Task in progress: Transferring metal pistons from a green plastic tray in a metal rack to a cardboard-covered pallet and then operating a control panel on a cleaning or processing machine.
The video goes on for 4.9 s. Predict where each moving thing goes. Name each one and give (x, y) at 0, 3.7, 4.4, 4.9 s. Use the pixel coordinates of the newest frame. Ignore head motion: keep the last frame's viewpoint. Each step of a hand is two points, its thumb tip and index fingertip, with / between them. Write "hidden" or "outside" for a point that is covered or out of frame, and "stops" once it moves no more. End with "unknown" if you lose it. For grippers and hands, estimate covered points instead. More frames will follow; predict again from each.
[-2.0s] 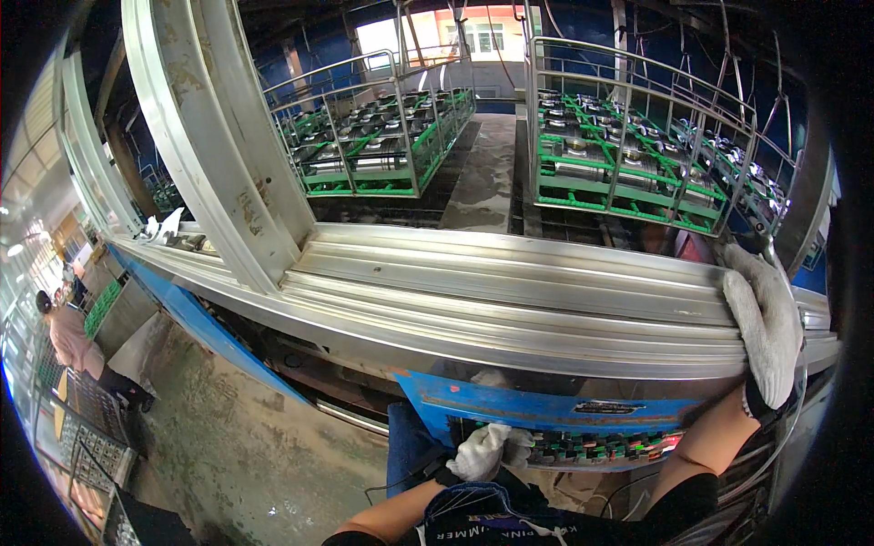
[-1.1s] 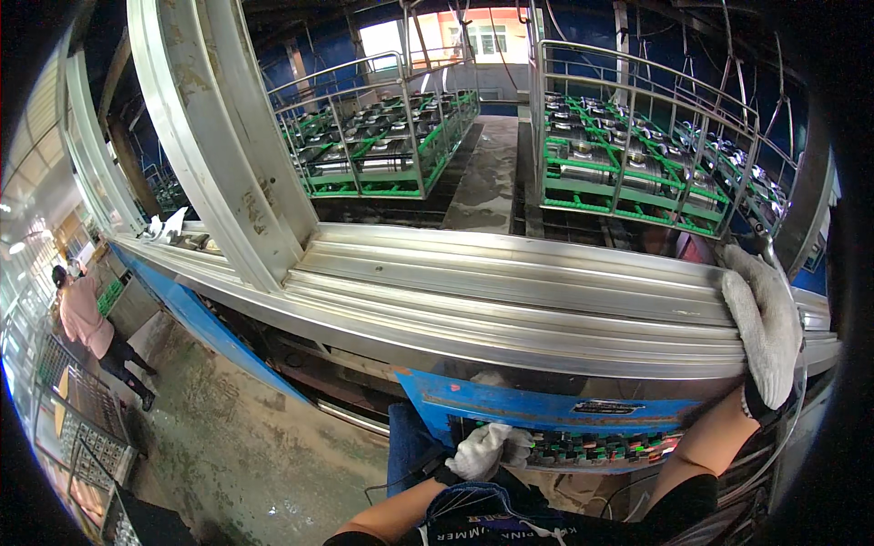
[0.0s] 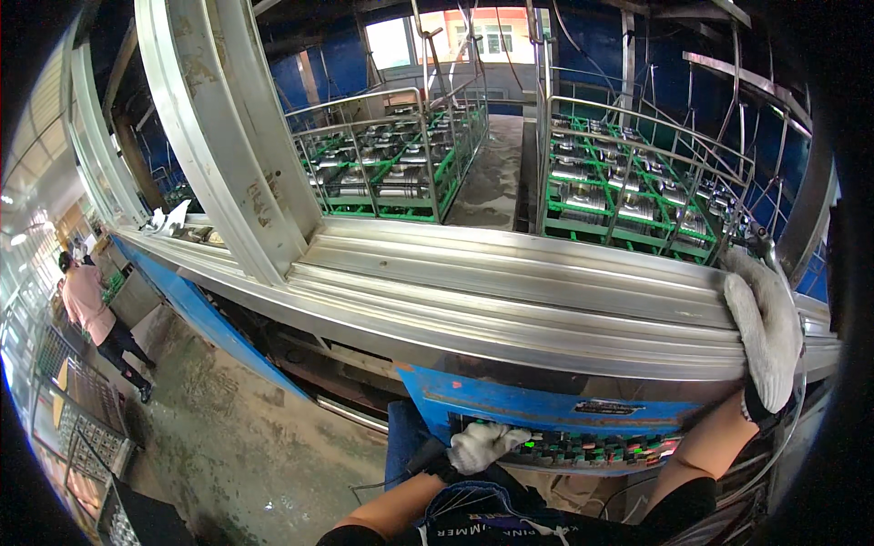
left hand: (518, 439)/(523, 432) (521, 405)/(526, 408) (482, 415)/(496, 421) (494, 405)/(489, 419)
right hand: (735, 284)/(745, 263) (799, 157)/(784, 139) (766, 450)/(769, 392) (666, 456)/(660, 467)

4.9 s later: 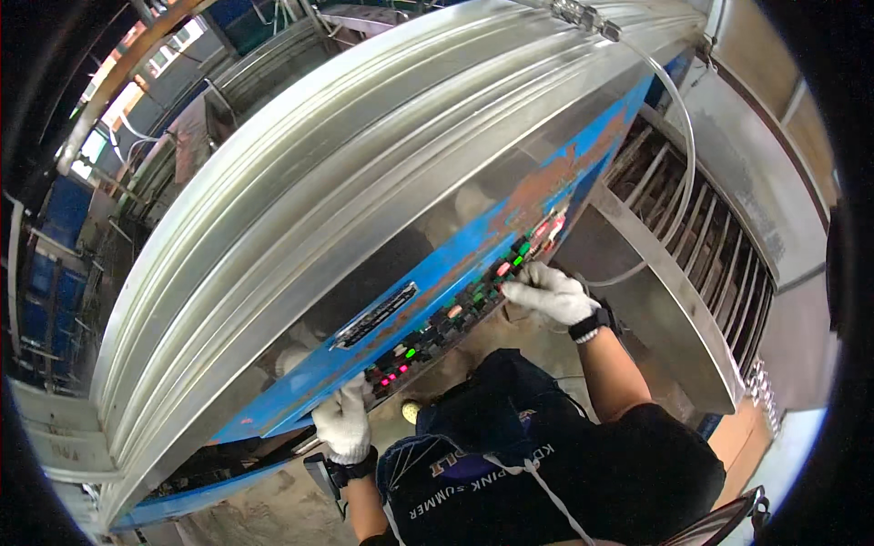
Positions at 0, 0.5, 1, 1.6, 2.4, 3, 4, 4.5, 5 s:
left hand: (350, 377)/(360, 383) (357, 387)/(356, 388) (365, 387)/(369, 378) (362, 383)/(365, 372) (378, 364)/(378, 371) (369, 374)/(371, 368) (374, 372)/(370, 364) (374, 375)/(366, 370) (441, 371)/(428, 373)
right hand: (511, 289)/(520, 292) (514, 259)/(515, 279) (528, 248)/(522, 258) (530, 243)/(527, 248) (529, 230)/(527, 239) (528, 237)/(524, 249) (528, 240)/(525, 247) (523, 241)/(521, 250) (516, 243)/(512, 259)

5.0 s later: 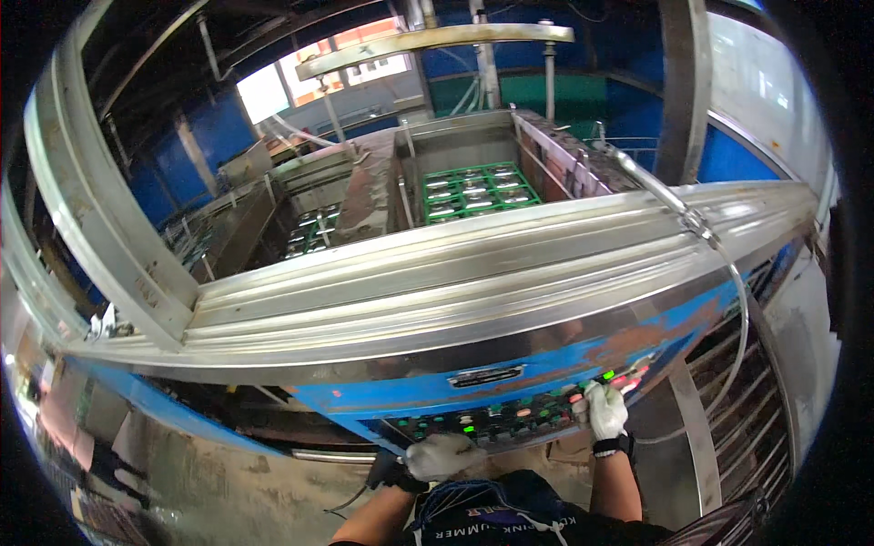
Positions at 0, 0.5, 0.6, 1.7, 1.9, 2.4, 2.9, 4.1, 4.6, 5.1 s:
metal air blow gun with hose: (636, 172) (636, 172) (636, 172) (670, 137) (733, 318) outside outside stops
left hand: (483, 453)/(469, 451) (592, 434)/(597, 409) (599, 426)/(604, 409) (605, 361)/(618, 369) (609, 361)/(618, 370) (609, 352)/(614, 371) (596, 341)/(597, 349) (581, 329)/(584, 337) (582, 330)/(585, 338) (577, 326)/(579, 333)
right hand: (594, 383)/(585, 395) (588, 387)/(581, 398) (587, 386)/(582, 396) (662, 187)/(674, 190) (708, 370)/(735, 337) outside outside outside outside outside

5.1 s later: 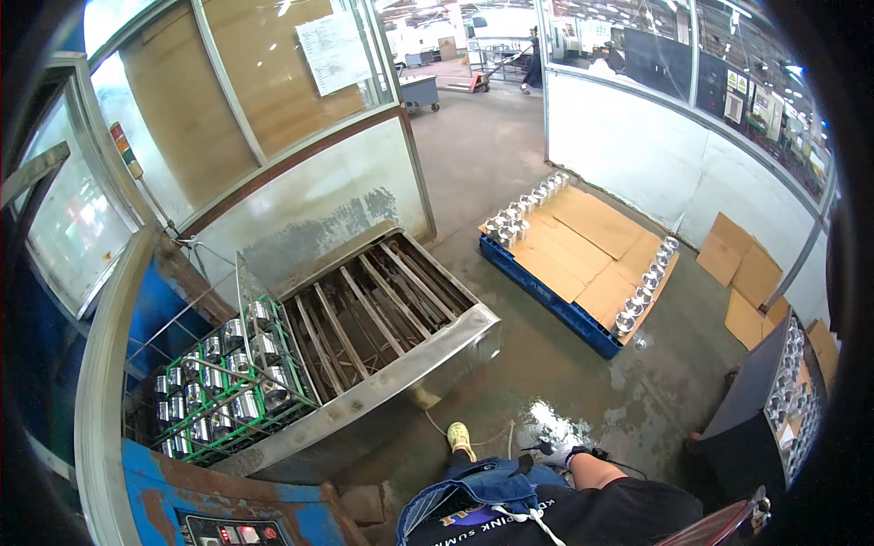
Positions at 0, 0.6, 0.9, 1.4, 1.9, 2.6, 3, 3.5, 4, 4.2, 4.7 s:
metal air blow gun with hose: (545, 448) (544, 452) (541, 452) (541, 456) (548, 459) (548, 459) (543, 460) (545, 463) (553, 467) (546, 462) (396, 396)
right hand: (539, 462)/(551, 462) (535, 466)/(551, 465) (534, 466)/(547, 466) (533, 465)/(542, 453) (537, 470)/(549, 470) (538, 472)/(551, 471) (534, 469)/(542, 474) (534, 472)/(541, 470) (545, 480)/(555, 473) (532, 472)/(541, 465) (396, 394)/(397, 384)

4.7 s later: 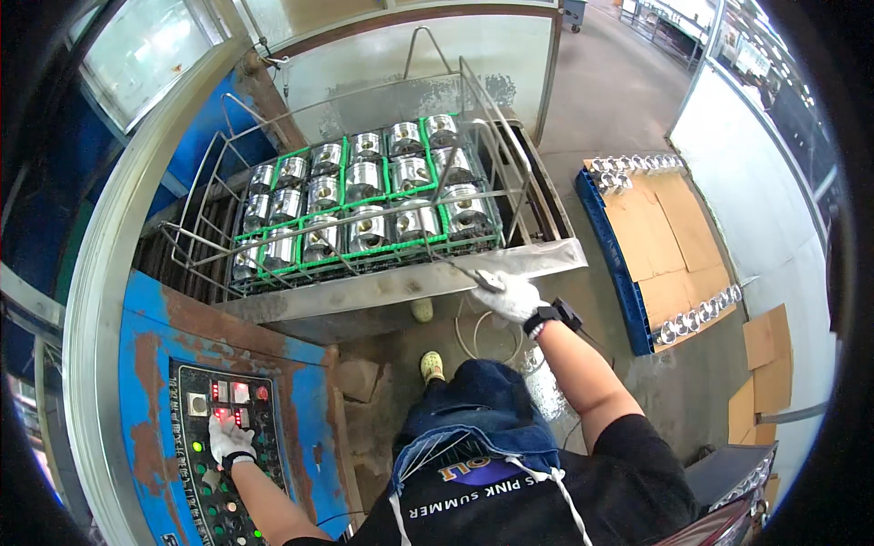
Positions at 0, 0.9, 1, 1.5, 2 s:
metal air blow gun with hose: (488, 283) (440, 246) (384, 194) (267, 211) (286, 191)
left hand: (208, 413)/(222, 412) (210, 428)/(226, 429) (212, 429)/(226, 431) (211, 429)/(223, 429) (204, 428)/(215, 427)
right hand: (491, 281)/(493, 271) (437, 259)/(441, 250) (379, 205)/(389, 205) (265, 225)/(278, 223) (287, 206)/(294, 205)

